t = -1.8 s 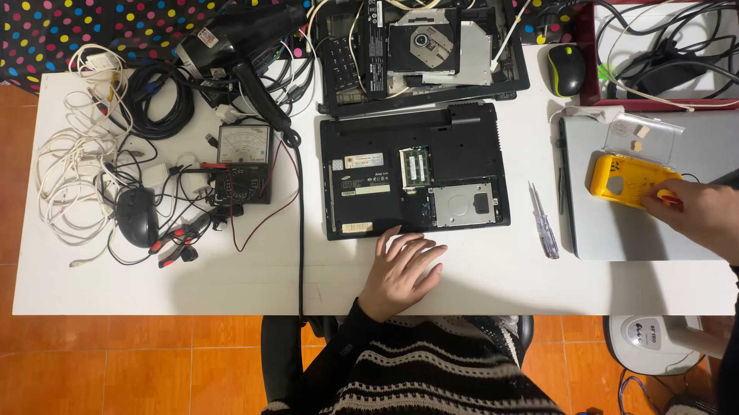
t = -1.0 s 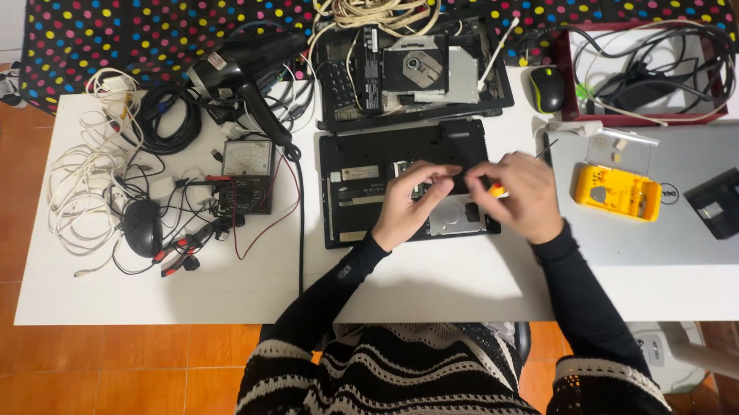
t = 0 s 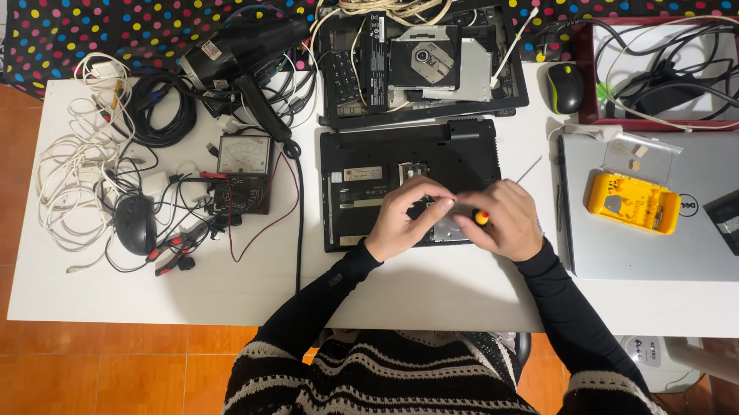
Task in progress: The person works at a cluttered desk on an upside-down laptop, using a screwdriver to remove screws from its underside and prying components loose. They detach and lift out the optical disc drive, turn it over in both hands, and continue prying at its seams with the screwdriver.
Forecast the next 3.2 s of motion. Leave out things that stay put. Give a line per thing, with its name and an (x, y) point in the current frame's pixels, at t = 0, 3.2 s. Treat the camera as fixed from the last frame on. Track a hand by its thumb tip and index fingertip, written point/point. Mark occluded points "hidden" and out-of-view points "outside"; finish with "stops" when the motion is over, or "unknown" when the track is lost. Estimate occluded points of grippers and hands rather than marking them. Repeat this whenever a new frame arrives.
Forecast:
yellow and red screwdriver: (485, 216) (529, 195)
left hand: (447, 204)/(449, 199) (422, 203)/(420, 198)
right hand: (460, 210)/(469, 196) (619, 229)/(567, 209)

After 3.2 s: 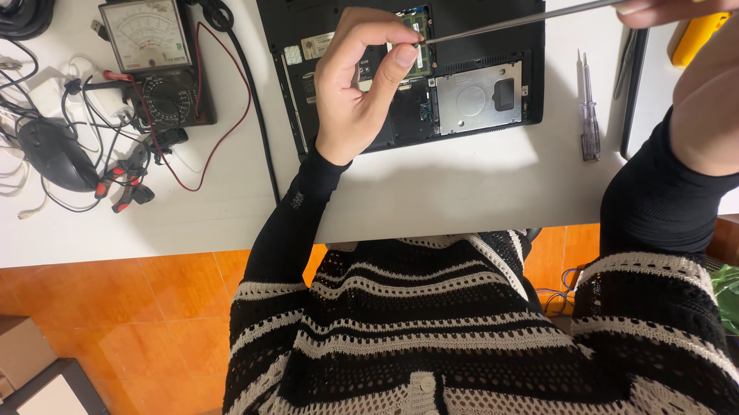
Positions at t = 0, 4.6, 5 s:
left hand: (414, 50)/(410, 41) (445, 114)/(438, 103) (447, 168)/(445, 154)

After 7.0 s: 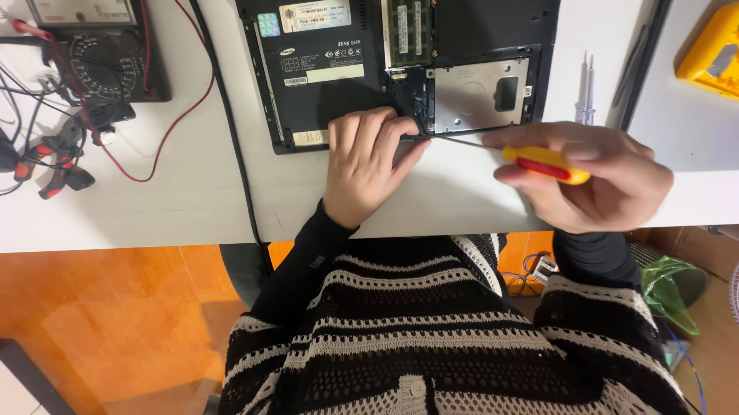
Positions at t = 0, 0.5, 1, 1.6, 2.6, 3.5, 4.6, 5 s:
yellow and red screwdriver: (520, 156) (485, 183) (484, 179) (457, 183) (465, 176) (453, 178) (455, 182) (449, 180)
right hand: (501, 182)/(540, 146) (464, 195)/(498, 178) (472, 187)/(489, 169) (454, 195)/(460, 183) (469, 191)/(470, 171) (454, 193)/(460, 181) (433, 199)/(451, 188) (432, 201)/(443, 187)

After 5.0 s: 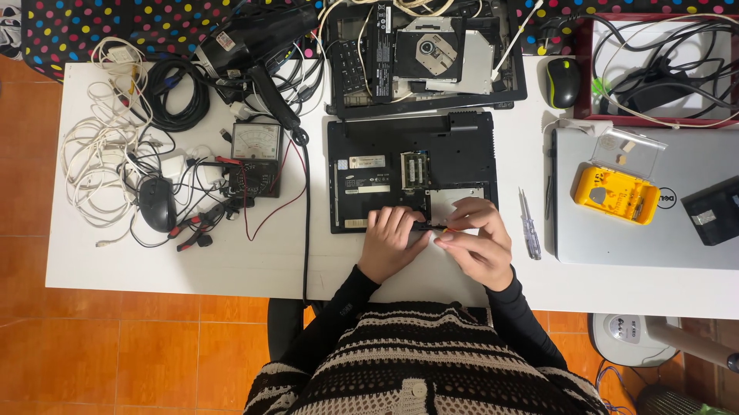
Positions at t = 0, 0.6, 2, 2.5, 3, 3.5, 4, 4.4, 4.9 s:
yellow and red screwdriver: (446, 231) (442, 229) (437, 236) (440, 232) (443, 239) (439, 236) (476, 239) (525, 243) (533, 250)
left hand: (430, 232)/(417, 217) (431, 232)/(418, 217) (429, 232)/(418, 218) (428, 231)/(417, 219) (426, 232)/(418, 218) (430, 233)/(417, 217) (428, 233)/(418, 217) (413, 233)/(401, 221) (408, 236)/(398, 227)
right hand: (436, 246)/(443, 234) (445, 241)/(443, 231) (430, 247)/(439, 237) (439, 243)/(443, 236) (440, 241)/(444, 233) (430, 245)/(440, 235) (466, 251)/(476, 241) (535, 250)/(555, 235) (546, 250)/(567, 240)

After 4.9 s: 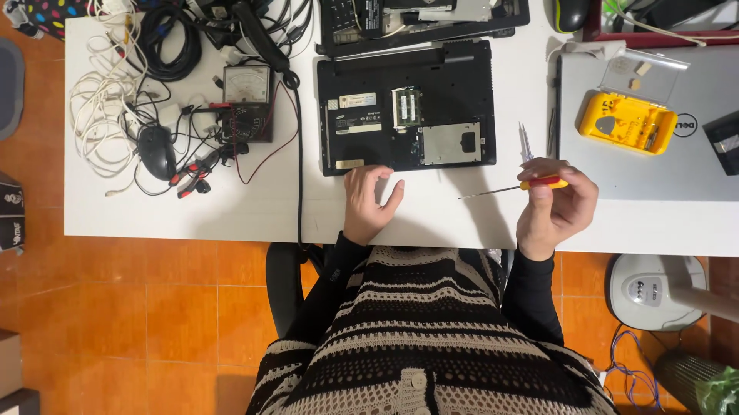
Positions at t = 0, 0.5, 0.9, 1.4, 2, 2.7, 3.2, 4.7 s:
yellow and red screwdriver: (525, 186) (522, 181) (539, 177) (543, 172) (543, 177) (562, 172) (641, 183) outside
right hand: (539, 184)/(562, 171) (534, 179)/(555, 166) (553, 173)/(573, 166) (558, 168)/(579, 162) (557, 174)/(577, 169) (578, 169)/(599, 165) (669, 184)/(703, 181) outside

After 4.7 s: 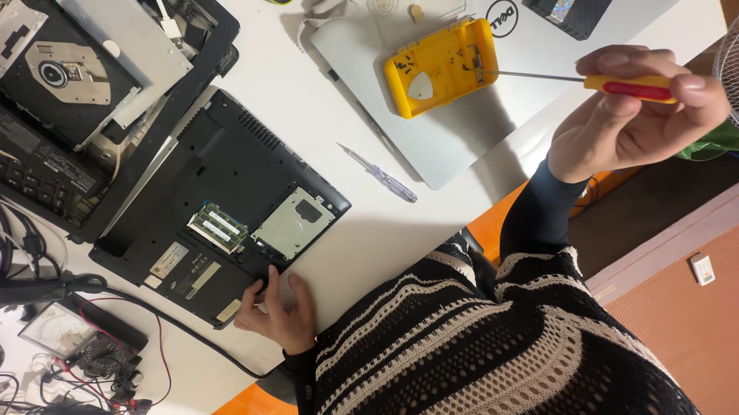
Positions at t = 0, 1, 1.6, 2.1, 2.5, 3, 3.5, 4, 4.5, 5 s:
yellow and red screwdriver: (595, 82) (595, 66) (582, 53) (575, 42) (514, 41) outside outside outside outside outside
yellow plastic case with clear lid: (441, 68) (441, 68) (441, 68) (441, 68) (441, 68) (418, 54) (429, 48) (432, 33) (433, 19) (432, 8)
left hand: (289, 275)/(272, 268) (287, 278)/(257, 282) (291, 273)/(258, 275) (290, 271)/(259, 272) (290, 271)/(258, 273) (294, 271)/(259, 273) (299, 272)/(259, 276) (297, 274)/(256, 277) (291, 274)/(253, 274) (288, 271)/(250, 271)
right hand: (624, 99)/(678, 80) (634, 79)/(678, 53) (619, 62)/(667, 37) (607, 55)/(657, 37) (485, 32)/(488, 25) (445, 29)/(451, 28) (454, 23)/(471, 28) outside/(484, 8) outside outside

